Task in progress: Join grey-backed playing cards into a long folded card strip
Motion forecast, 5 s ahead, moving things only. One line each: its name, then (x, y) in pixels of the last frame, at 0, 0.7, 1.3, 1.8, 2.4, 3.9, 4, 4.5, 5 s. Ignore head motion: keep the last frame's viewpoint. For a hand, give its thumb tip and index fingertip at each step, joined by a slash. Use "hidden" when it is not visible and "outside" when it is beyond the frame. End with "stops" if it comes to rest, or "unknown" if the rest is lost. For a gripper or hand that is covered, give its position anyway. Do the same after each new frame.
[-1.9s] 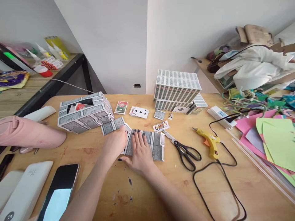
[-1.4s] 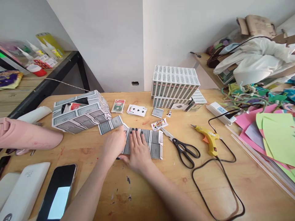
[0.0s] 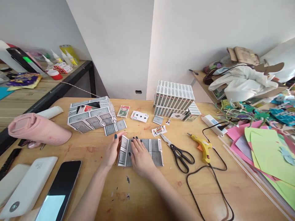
long grey-backed card strip: (143, 152) (145, 151) (145, 151) (144, 151) (135, 151) (134, 154) (131, 156) (139, 156) (140, 154)
short grey-backed card piece: (115, 127) (115, 127) (115, 127) (115, 127) (117, 127) (165, 141) (165, 141) (155, 132) (145, 133)
left hand: (118, 136)/(125, 132) (128, 143)/(131, 133) (129, 144)/(132, 134) (127, 144)/(131, 134) (115, 135)/(117, 129) (147, 136)/(150, 138) (144, 134)/(146, 137) (130, 131)/(130, 133) (130, 132)/(133, 131)
right hand: (131, 154)/(131, 143) (125, 157)/(127, 142) (126, 160)/(126, 141) (128, 155)/(127, 142) (127, 161)/(120, 160) (169, 147)/(169, 140) (168, 147)/(168, 140) (161, 132)/(160, 133) (150, 131)/(150, 135)

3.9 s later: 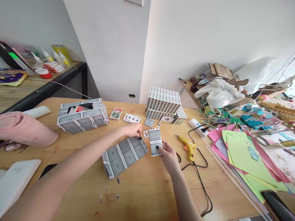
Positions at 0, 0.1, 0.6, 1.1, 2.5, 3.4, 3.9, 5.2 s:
long grey-backed card strip: (125, 155) (122, 157) (131, 157) (132, 155) (131, 156) (130, 158) (133, 163) (131, 164)
short grey-backed card piece: (155, 142) (156, 142) (146, 133) (136, 135) (140, 123) (126, 123) (128, 122) (129, 124)
left hand: (139, 137)/(142, 139) (136, 136)/(138, 138) (123, 132)/(122, 135) (123, 133)/(126, 133) (127, 132)/(128, 131) (121, 125)/(121, 124) (125, 128)/(126, 124) (125, 127)/(126, 126)
right hand: (159, 147)/(159, 140) (157, 147)/(159, 140) (151, 133)/(151, 134) (141, 133)/(142, 136) (142, 127)/(141, 126) (136, 132)/(136, 132) (130, 139)/(130, 134) (131, 134)/(131, 133)

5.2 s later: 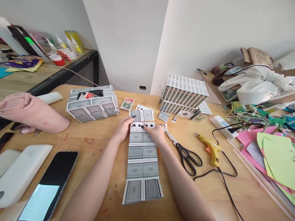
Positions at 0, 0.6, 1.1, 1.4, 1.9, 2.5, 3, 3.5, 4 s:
left hand: (136, 118)/(138, 117) (138, 119)/(140, 117) (137, 119)/(135, 110) stops
right hand: (143, 127)/(143, 126) (144, 127)/(144, 125) (144, 127)/(144, 125) (144, 127)/(144, 125) (145, 127)/(144, 125) (147, 124)/(146, 125) stops

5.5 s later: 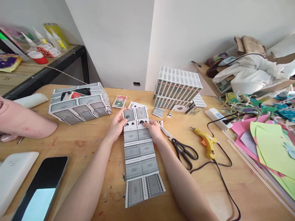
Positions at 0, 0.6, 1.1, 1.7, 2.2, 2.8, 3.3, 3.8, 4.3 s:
long grey-backed card strip: (141, 159) (140, 159) (139, 161) (139, 159) (137, 159) (135, 161) stops
short grey-backed card piece: (136, 114) (135, 114) (135, 115) (135, 114) (136, 118) (140, 122) stops
left hand: (129, 119)/(127, 108) (129, 119)/(126, 108) (129, 118)/(125, 107) (128, 116)/(124, 107) (126, 118)/(126, 116) (131, 119)/(130, 118) (134, 121)/(133, 119) (133, 120)/(134, 119) (135, 122)/(136, 119)
right hand: (141, 123)/(140, 123) (141, 123)/(140, 125) (141, 124)/(141, 126) (142, 119)/(141, 117) (145, 122)/(145, 118) (153, 119)/(153, 128) (149, 119)/(151, 129) (150, 119)/(153, 129) (152, 122)/(151, 130)

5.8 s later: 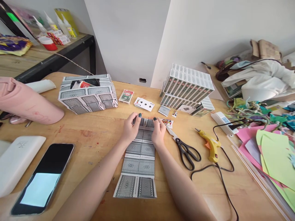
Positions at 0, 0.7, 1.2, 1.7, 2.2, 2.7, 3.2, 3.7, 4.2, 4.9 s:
long grey-backed card strip: (139, 158) (140, 158) (140, 159) (139, 159) (139, 160) (140, 154) (136, 157) (141, 145) (143, 148) (143, 151)
short grey-backed card piece: (146, 122) (146, 123) (146, 124) (146, 125) (146, 125) (132, 113) (135, 110) (140, 116) (145, 119) (147, 123)
left hand: (141, 117)/(141, 121) (141, 118)/(142, 114) (138, 116)/(140, 123) (138, 117)/(139, 124) (138, 116)/(139, 123) (119, 110)/(123, 113) (118, 98)/(128, 98) (138, 118)/(141, 108) (144, 119)/(146, 113) (148, 125)/(150, 121)
right hand: (156, 119)/(155, 126) (156, 121)/(152, 122) (157, 122)/(154, 129) (157, 124)/(155, 131) (157, 121)/(153, 128) (149, 126)/(140, 125) (150, 128)/(142, 113) (144, 143)/(162, 99) (145, 140)/(163, 99) (149, 145)/(164, 99)

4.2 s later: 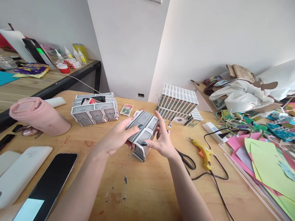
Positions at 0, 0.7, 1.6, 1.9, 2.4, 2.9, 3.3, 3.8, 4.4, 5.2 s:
long grey-backed card strip: (141, 152) (141, 154) (142, 156) (145, 156) (150, 159) (147, 153) (148, 153) (148, 154) (147, 157) (143, 144)
short grey-backed card piece: (142, 128) (144, 130) (139, 146) (144, 146) (146, 147) (143, 142) (144, 141) (145, 142) (145, 143) (136, 133)
left hand: (142, 127)/(144, 123) (145, 132)/(146, 129) (142, 130)/(146, 128) (147, 132)/(150, 128) (149, 132)/(152, 128) (147, 128)/(146, 125) (146, 128)/(146, 130) (145, 131)/(144, 132) (144, 134)/(140, 129) (134, 122)/(131, 109)
right hand: (142, 144)/(157, 112) (146, 147)/(157, 112) (162, 129)/(160, 143) (165, 128)/(162, 142) (165, 127)/(162, 141) (163, 125)/(154, 125) (161, 129)/(153, 120) (160, 129)/(153, 120) (156, 131)/(151, 121) (139, 150)/(146, 116)

